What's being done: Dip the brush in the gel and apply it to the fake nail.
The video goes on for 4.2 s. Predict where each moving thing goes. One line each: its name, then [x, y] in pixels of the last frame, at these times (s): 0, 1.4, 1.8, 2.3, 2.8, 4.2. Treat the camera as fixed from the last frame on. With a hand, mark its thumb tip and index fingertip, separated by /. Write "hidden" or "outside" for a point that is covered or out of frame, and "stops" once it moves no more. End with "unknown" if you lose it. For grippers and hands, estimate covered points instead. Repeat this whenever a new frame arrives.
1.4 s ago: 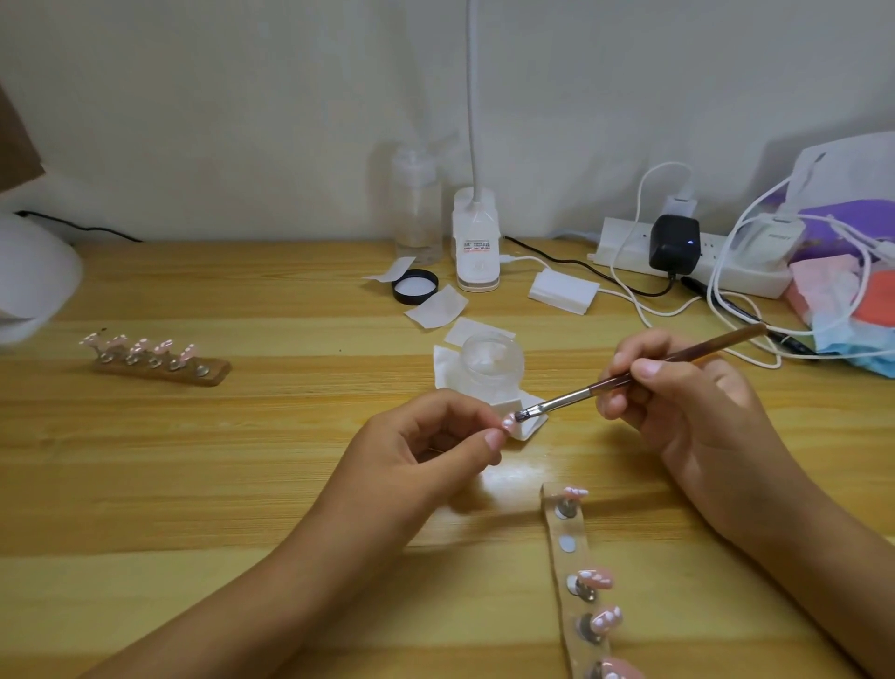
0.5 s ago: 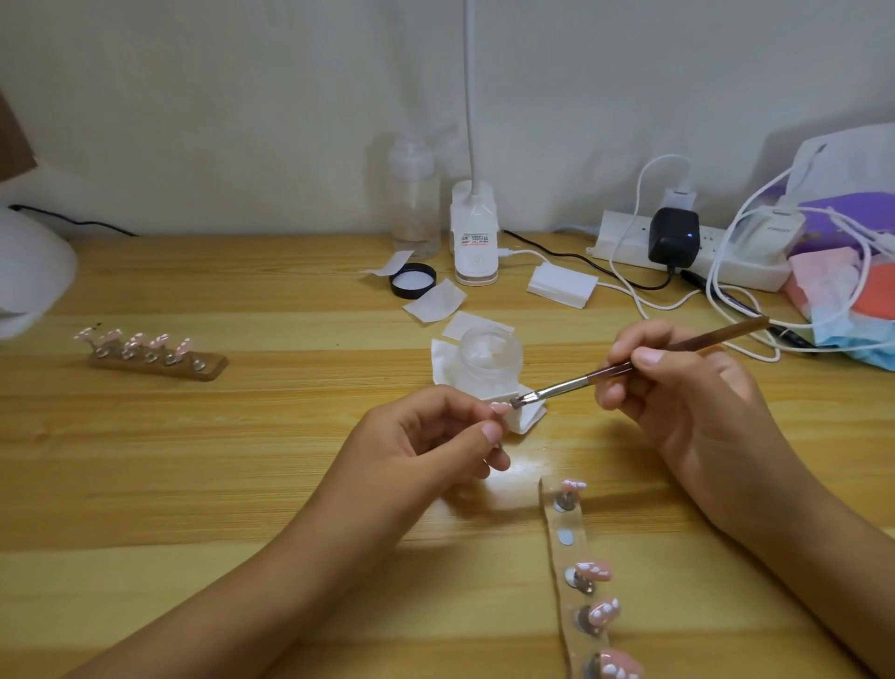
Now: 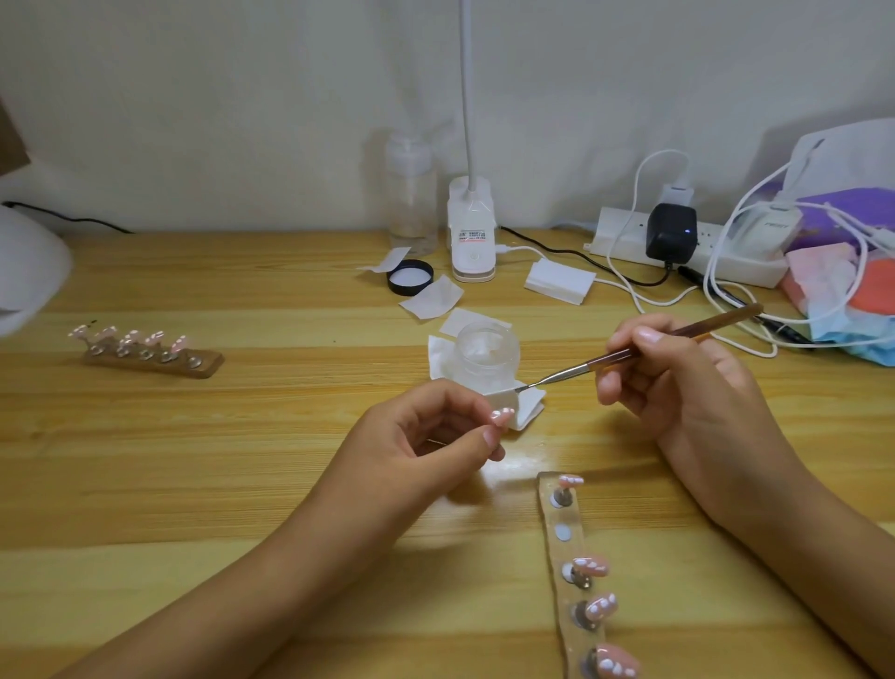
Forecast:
brown-handled nail brush: [638, 350] [635, 359] [634, 371] [641, 354] [627, 378] [641, 347]
left hand: [512, 432]/[509, 428] [511, 448]/[500, 443] [504, 435]/[494, 430] [501, 436]/[502, 425] [498, 431]/[502, 420] [511, 437]/[490, 441]
right hand: [633, 336]/[616, 352] [626, 342]/[604, 369] [625, 349]/[609, 380] [636, 336]/[597, 355] [616, 357]/[591, 386] [624, 340]/[614, 343]

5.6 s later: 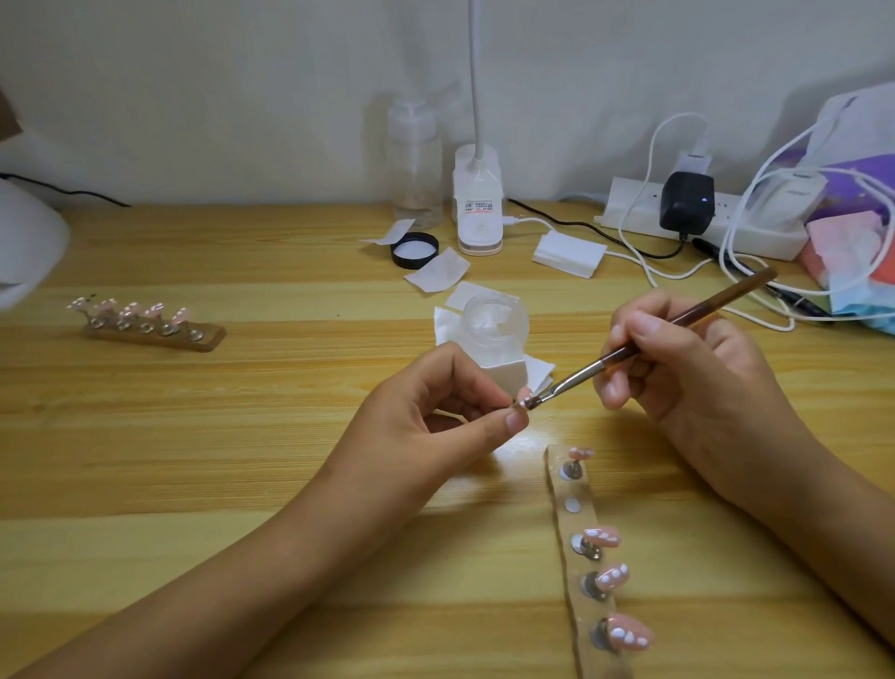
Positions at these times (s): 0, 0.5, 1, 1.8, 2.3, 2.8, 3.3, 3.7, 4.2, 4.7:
brown-handled nail brush: [649, 340] [666, 328] [689, 310] [681, 313] [682, 314] [705, 298] [626, 324] [621, 335] [634, 353] [603, 386]
small pink dotted fake nail on a peg: [522, 400] [524, 401] [573, 490] [584, 482] stops
pink dotted fake nail on a peg: [598, 539] [598, 539] [598, 539] [603, 538] [589, 499] [417, 345] [431, 330] [439, 328] [455, 339] [458, 338]
clear gel jar with paper wrap: [492, 329] [492, 329] [492, 329] [492, 329] [492, 329] [492, 329] [493, 328] [505, 332] [513, 349] [519, 353]
left hand: [524, 423]/[505, 417] [527, 422]/[506, 420] [584, 498]/[565, 486] [603, 563]/[585, 547] [599, 529]/[579, 513] [411, 339]/[427, 344] [448, 329]/[455, 341] [456, 331]/[466, 338] [479, 344]/[485, 354] [485, 343]/[505, 327]
right hand: [624, 319]/[622, 346] [634, 322]/[622, 300] [656, 297]/[644, 283] [640, 298]/[635, 290] [639, 298]/[632, 290] [670, 301]/[640, 266] [627, 331]/[584, 297] [616, 338]/[567, 316] [624, 351]/[585, 337] [591, 385]/[554, 387]

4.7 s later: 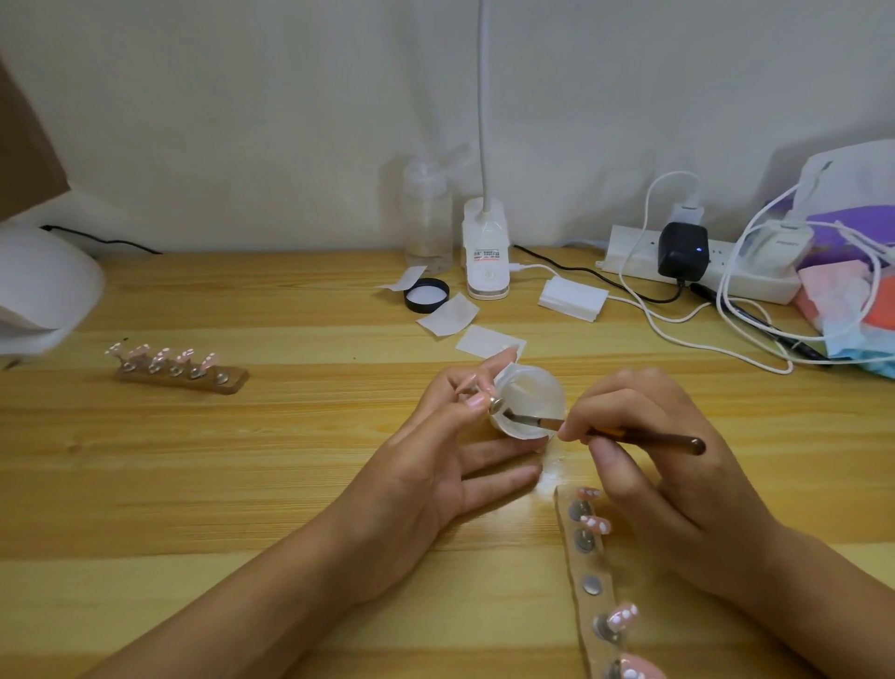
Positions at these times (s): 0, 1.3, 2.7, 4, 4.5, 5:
brown-handled nail brush: [608, 433] [720, 359] [670, 342] [672, 357] [649, 371] [658, 363]
pink dotted fake nail on a peg: [473, 388] [466, 370] [486, 412] [535, 432] [552, 454] [537, 446]
clear gel jar with paper wrap: [529, 402] [524, 385] [512, 377] stops
left hand: [497, 392]/[516, 379] [492, 387]/[498, 393] [514, 442]/[501, 441] [544, 462]/[537, 462] [551, 474]/[551, 467] [557, 473]/[540, 470]
right hand: [597, 432]/[562, 432] [719, 355]/[705, 354] [678, 331]/[685, 329] [672, 335]/[658, 352] [661, 343]/[653, 346] [672, 338]/[663, 336]

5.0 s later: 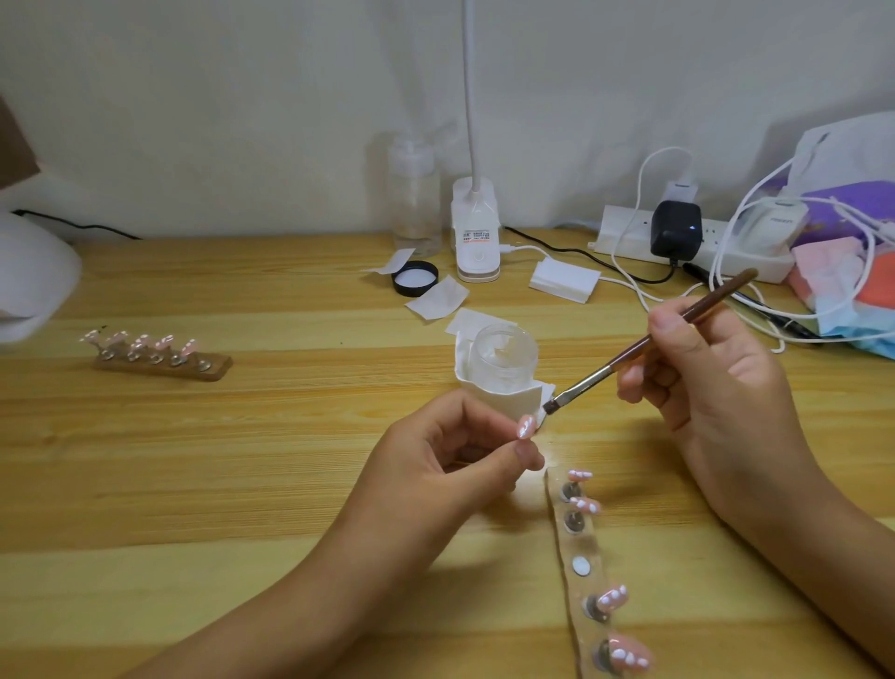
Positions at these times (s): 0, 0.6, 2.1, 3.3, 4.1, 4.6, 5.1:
brown-handled nail brush: [649, 342] [650, 340] [639, 342] [632, 344] [622, 355] [641, 350] [651, 341]
left hand: [546, 454]/[529, 451] [533, 450]/[530, 446] [528, 448]/[542, 445] [531, 447]/[547, 451] [533, 453]/[548, 456] [516, 441]/[545, 443] [548, 446]/[546, 422]
right hand: [664, 315]/[655, 314] [667, 313]/[650, 313] [655, 315]/[646, 323] [651, 317]/[639, 326] [637, 326]/[624, 332] [657, 333]/[644, 334] [666, 323]/[659, 327]

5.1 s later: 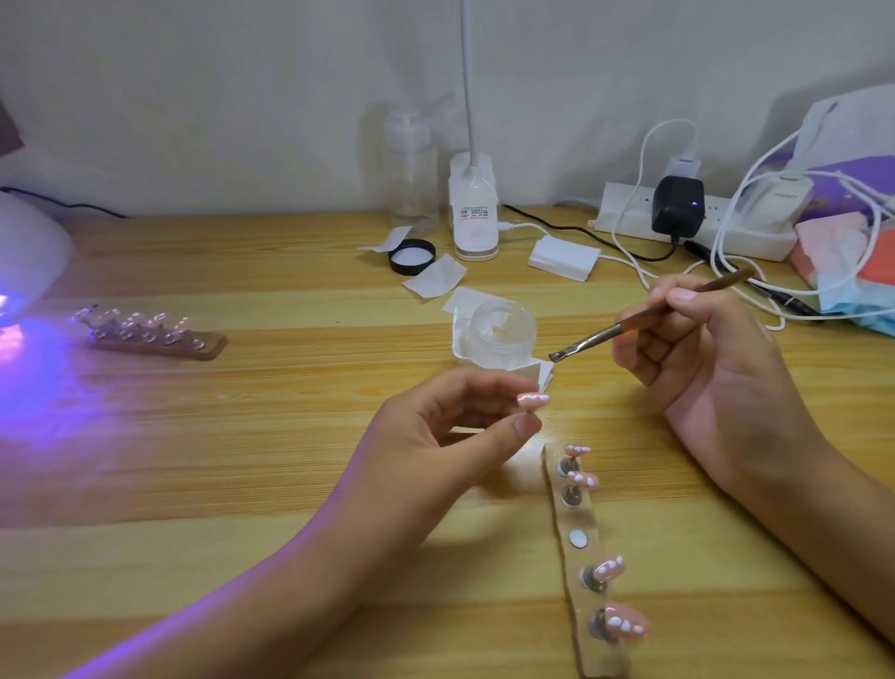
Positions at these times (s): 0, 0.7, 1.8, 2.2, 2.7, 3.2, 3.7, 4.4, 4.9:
brown-handled nail brush: [652, 315] [652, 313] [664, 302] [667, 300] [689, 288] [691, 288] [679, 295] [633, 316] [628, 331]
pink dotted fake nail on a peg: [531, 400] [598, 519] [556, 496] stops
pink dotted fake nail on a peg: [607, 570] [607, 570] [592, 561] [591, 546] [450, 361] [476, 365] [503, 429] [435, 318] [455, 335]
clear gel jar with paper wrap: [499, 335] [499, 335] [499, 335] [499, 335] [499, 335] [499, 335] [499, 335] [502, 335] [518, 349]
wooden nail holder strip: [580, 552] [580, 552] [580, 552] [587, 544] [566, 541] stops
left hand: [546, 419]/[544, 395] [611, 549]/[602, 521] [614, 583]/[589, 550] [595, 570]/[600, 525] [480, 396]/[469, 395] [497, 402]/[489, 399] [508, 449]/[511, 440] [459, 336]/[460, 339] [480, 362]/[494, 355]
right hand: [667, 296]/[660, 301] [665, 295]/[659, 302] [670, 279]/[673, 292] [675, 276]/[676, 286] [685, 274]/[664, 278] [686, 280]/[661, 280] [668, 286]/[640, 286] [616, 318]/[585, 309] [603, 337]/[570, 335]

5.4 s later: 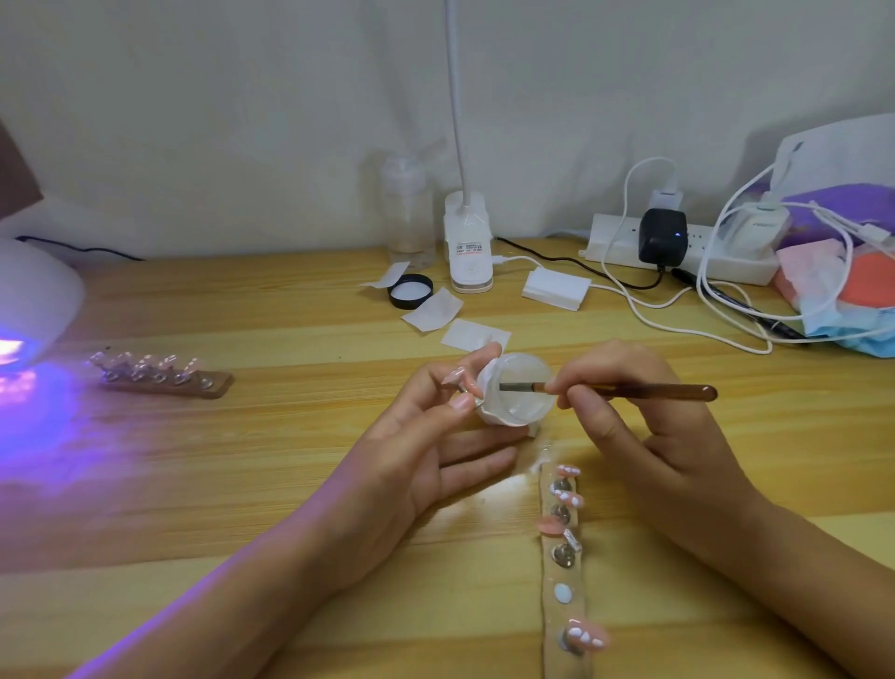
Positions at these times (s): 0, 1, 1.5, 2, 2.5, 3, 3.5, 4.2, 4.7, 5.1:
brown-handled nail brush: [608, 389] [684, 342] [660, 352] [676, 353] [648, 339] [633, 361] [636, 359] [635, 359] [645, 351] [633, 363]
pink dotted fake nail on a peg: [454, 378] [429, 366] [426, 358] [427, 357] [505, 431] [515, 428] [507, 426] [502, 423] [512, 423] [516, 435]
clear gel jar with paper wrap: [516, 389] [495, 379] [489, 375] [488, 370] stops
left hand: [479, 396]/[490, 393] [457, 383]/[469, 381] [453, 380]/[456, 377] [454, 371]/[457, 372] [508, 454]/[507, 449] [507, 450]/[510, 440] [507, 450]/[503, 439] [511, 449]/[505, 444] [508, 441]/[517, 437] [507, 445]/[522, 441]
right hand: [576, 386]/[547, 385] [653, 337]/[632, 344] [641, 360]/[611, 346] [654, 366]/[631, 362] [640, 335]/[636, 335] [623, 354]/[620, 353] [619, 363]/[609, 354] [608, 363]/[607, 351] [638, 346]/[628, 348] [629, 361]/[612, 353]

